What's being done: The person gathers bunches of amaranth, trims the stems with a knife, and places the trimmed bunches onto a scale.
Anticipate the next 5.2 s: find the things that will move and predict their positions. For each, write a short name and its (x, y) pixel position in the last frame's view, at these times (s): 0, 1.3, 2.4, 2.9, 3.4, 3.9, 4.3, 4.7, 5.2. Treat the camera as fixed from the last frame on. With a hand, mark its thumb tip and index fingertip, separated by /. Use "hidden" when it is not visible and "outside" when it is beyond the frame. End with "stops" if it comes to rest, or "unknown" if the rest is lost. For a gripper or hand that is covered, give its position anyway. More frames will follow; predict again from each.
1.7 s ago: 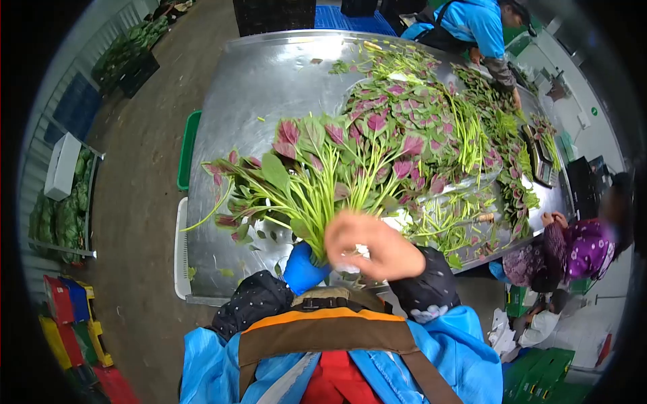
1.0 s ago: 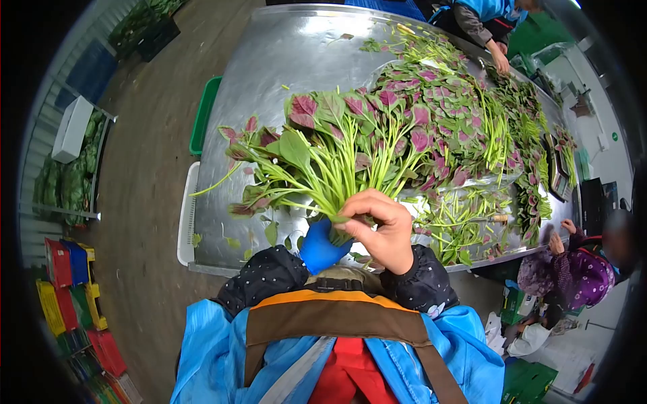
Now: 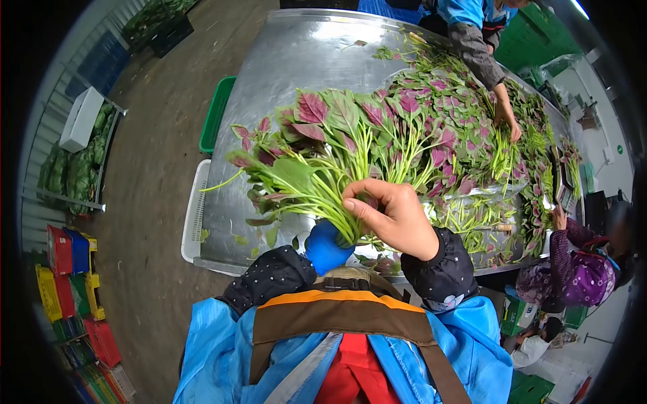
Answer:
bunch of red-green amaranth: (329, 172) (342, 185) (328, 190) (334, 192) (342, 183) (340, 188) (334, 191) (335, 188) (281, 184)
left hand: (359, 237)/(358, 217) (350, 246)/(355, 231) (337, 233)/(338, 226) (343, 240)/(345, 227) (346, 246)/(350, 233) (346, 245)/(347, 232) (345, 243)/(344, 227) (341, 238)/(340, 226) (311, 218)/(310, 215)
right hand: (351, 202)/(351, 199) (347, 225)/(342, 222) (466, 191)/(458, 189) (357, 222)/(354, 220) (336, 230)/(333, 225) (348, 217)/(346, 218) (348, 219)/(341, 219) (355, 218)/(348, 216) (396, 201)/(395, 203)

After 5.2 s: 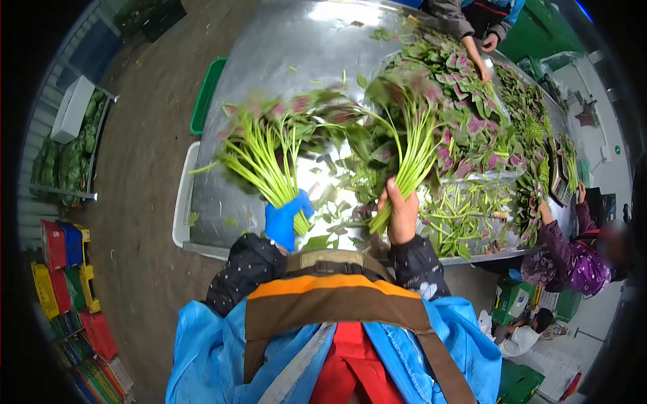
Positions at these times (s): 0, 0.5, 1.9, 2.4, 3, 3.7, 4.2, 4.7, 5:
bunch of red-green amaranth: (271, 162) (315, 160) (328, 169) stops
left hand: (302, 198)/(302, 195) (338, 181)/(342, 168) (336, 233)/(338, 205) (340, 236)/(346, 208) (337, 235)/(342, 208) (339, 232)/(345, 207) (340, 234)/(345, 211) stops
right hand: (392, 181)/(390, 183) (357, 202)/(350, 202) (345, 204)/(338, 194) (371, 180)/(374, 159) (355, 177)/(359, 164) (440, 219)/(440, 213) (377, 182)/(367, 168) (380, 176)/(369, 166) (371, 176)/(363, 174)

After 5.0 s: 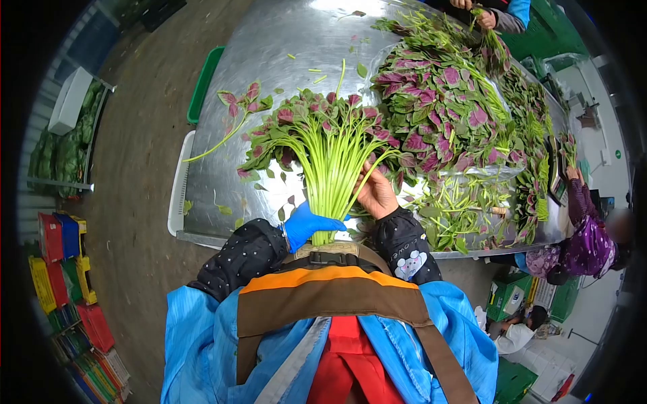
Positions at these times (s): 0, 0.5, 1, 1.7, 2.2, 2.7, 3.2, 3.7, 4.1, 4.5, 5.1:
bunch of red-green amaranth: (328, 157) (327, 156) (319, 152) (323, 152) (320, 151) (328, 152) (326, 153) (325, 155) (326, 152) (330, 152) (342, 142)
left hand: (340, 225)/(343, 204) (342, 224)/(343, 201) (342, 228)/(341, 207) (306, 186)/(311, 184) (312, 194)/(311, 182) (312, 196)/(311, 189) (311, 199)/(312, 193) (301, 208)/(305, 210) (317, 220)/(320, 215) (289, 246)/(294, 241) (348, 199)/(346, 190)
right hand: (369, 165)/(361, 163) (389, 217)/(391, 203) (318, 207)/(314, 200) (324, 201)/(316, 193) (325, 201)/(313, 195) (326, 204)/(320, 190) (327, 205)/(321, 191) (330, 204)/(320, 192) (328, 200)/(317, 193) (322, 200)/(320, 192) (343, 181)/(343, 172)

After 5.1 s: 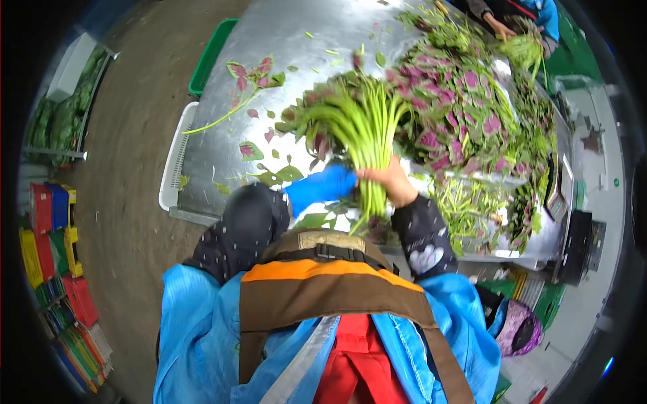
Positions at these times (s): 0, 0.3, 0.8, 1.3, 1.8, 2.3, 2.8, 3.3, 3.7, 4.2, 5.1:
bunch of red-green amaranth: (362, 131) (362, 129) (360, 136) (356, 144) (353, 143) (361, 159) (445, 216) (467, 366) (541, 269) (507, 233) (513, 243)
left hand: (360, 191)/(356, 180) (355, 190)/(358, 180) (359, 178)/(362, 160) (351, 167)/(343, 170) (348, 182)/(343, 188) (395, 240)/(417, 225) (477, 294)/(479, 280) (473, 301)/(473, 299) (509, 284)/(507, 282) (515, 258)/(513, 253) (503, 245)/(502, 240)
right hand: (358, 172)/(358, 163) (355, 180)/(354, 166) (363, 173)/(353, 167) (346, 203)/(345, 191) (350, 203)/(347, 193) (370, 282)/(371, 273) (467, 302)/(468, 293) (484, 369)/(486, 368) (556, 305)/(559, 299) (538, 249)/(536, 243) (538, 250)/(542, 237)

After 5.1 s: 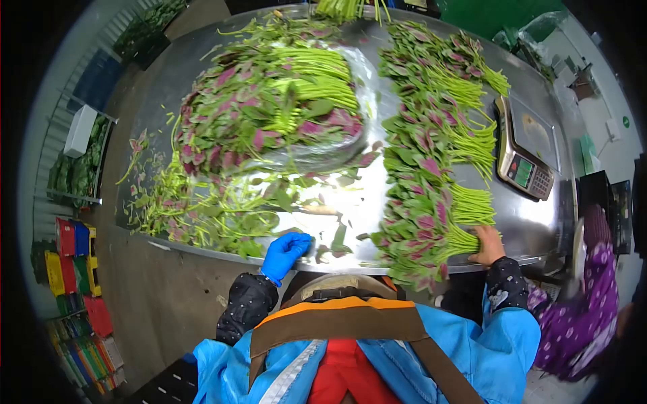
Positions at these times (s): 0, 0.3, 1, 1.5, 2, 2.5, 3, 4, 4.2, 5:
bunch of red-green amaranth: (427, 247) (405, 234) stops
bunch of red-green amaranth: hidden hidden (263, 100) (269, 99) (267, 104) (254, 90) (259, 85) (257, 98) (211, 118) (130, 168)
left hand: (304, 246)/(306, 239) (226, 234)/(226, 229) (219, 231)/(219, 229) (221, 230)/(220, 228) (219, 229)/(219, 228) (220, 222)/(221, 219) (290, 100)/(285, 104) (251, 91)/(270, 79) (225, 119)/(244, 95) (112, 196)/(124, 162)
right hand: (472, 253)/(473, 228) (429, 192)/(434, 173) (321, 101)/(306, 73) (313, 95)/(305, 73) (307, 103)/(295, 76) (299, 75)/(289, 60) (290, 72)/(294, 60) (284, 66)/(289, 69) (251, 113)/(252, 124) (151, 236)/(149, 218)

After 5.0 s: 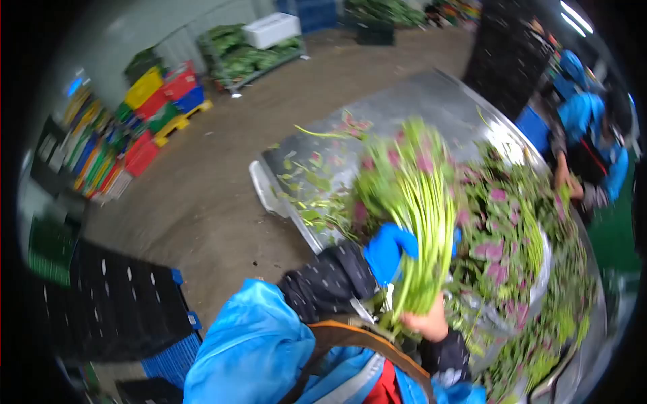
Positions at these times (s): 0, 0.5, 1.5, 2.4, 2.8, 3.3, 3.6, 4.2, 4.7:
bunch of red-green amaranth: (417, 210) (347, 186) (352, 209) (357, 205) (318, 148) (316, 124) (309, 125) (296, 131) (303, 177)
single thin amaranth stem: hidden hidden hidden hidden hidden hidden hidden (351, 222) (433, 207)
left hand: (414, 247)/(448, 227) (339, 207)/(348, 211) (354, 249)/(366, 254) (357, 249)/(378, 255) (328, 75)/(347, 61) (318, 88)/(350, 66) (305, 80)/(340, 56) (299, 75)/(319, 63) (310, 110)/(333, 107)
right hand: (401, 315)/(405, 290) (341, 215)/(335, 215) (336, 262)/(349, 248) (343, 263)/(353, 252) (449, 283)/(445, 277) (385, 228)/(397, 214) (363, 209)/(369, 193) (361, 230)/(368, 230) (418, 227)/(417, 225)

